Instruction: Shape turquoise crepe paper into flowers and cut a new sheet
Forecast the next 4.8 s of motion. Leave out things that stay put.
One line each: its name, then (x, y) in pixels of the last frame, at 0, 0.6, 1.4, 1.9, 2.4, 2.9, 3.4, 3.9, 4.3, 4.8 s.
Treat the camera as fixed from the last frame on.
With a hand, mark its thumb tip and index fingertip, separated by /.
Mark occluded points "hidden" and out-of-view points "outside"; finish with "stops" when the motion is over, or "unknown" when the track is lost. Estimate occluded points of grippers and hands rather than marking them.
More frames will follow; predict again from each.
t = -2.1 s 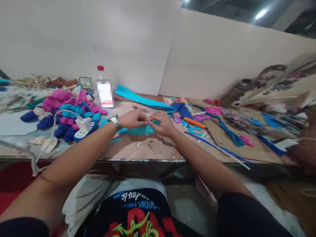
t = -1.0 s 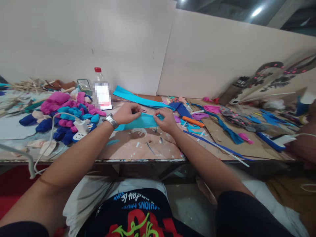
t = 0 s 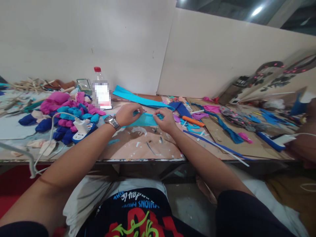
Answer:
turquoise crepe paper strip: (142, 121) (143, 119) (142, 123) (138, 124) (138, 132) stops
left hand: (140, 113)/(142, 114) (137, 113)/(141, 110) (139, 116)/(141, 116) (133, 108)/(131, 112) (146, 124)/(142, 127) stops
right hand: (153, 115)/(153, 116) (154, 115)/(154, 116) (151, 117)/(151, 119) (151, 118)/(151, 119) (148, 123)/(148, 123) stops

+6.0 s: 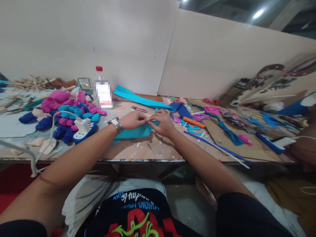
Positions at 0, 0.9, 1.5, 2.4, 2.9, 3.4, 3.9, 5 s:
left hand: (148, 121)/(142, 126) (148, 122)/(147, 124) (146, 123)/(146, 125) (147, 124)/(146, 126) (148, 125)/(148, 127) (146, 125)/(146, 126) (145, 127)/(144, 128) (146, 127)/(145, 129)

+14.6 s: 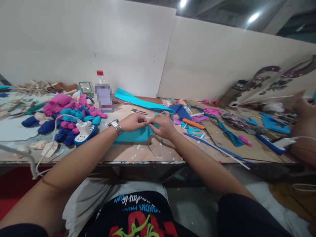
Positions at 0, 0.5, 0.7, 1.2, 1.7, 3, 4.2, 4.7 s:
left hand: (148, 124)/(146, 127) (147, 124)/(148, 125) (148, 124)/(149, 125) (146, 119)/(146, 119) (127, 104)/(125, 109) (148, 127)/(143, 130) stops

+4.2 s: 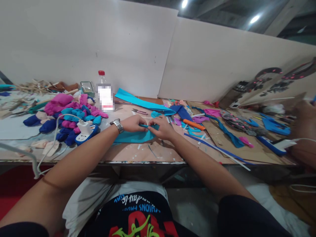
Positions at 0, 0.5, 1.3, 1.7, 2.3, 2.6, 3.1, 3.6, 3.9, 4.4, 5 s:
left hand: (148, 130)/(143, 131) (148, 129)/(142, 131) (148, 127)/(143, 129) (148, 127)/(145, 128) (143, 125)/(142, 128) (140, 122)/(139, 125) (146, 128)/(142, 130) (143, 127)/(144, 129) (148, 125)/(144, 129) (147, 126)/(144, 128) (148, 124)/(148, 125)

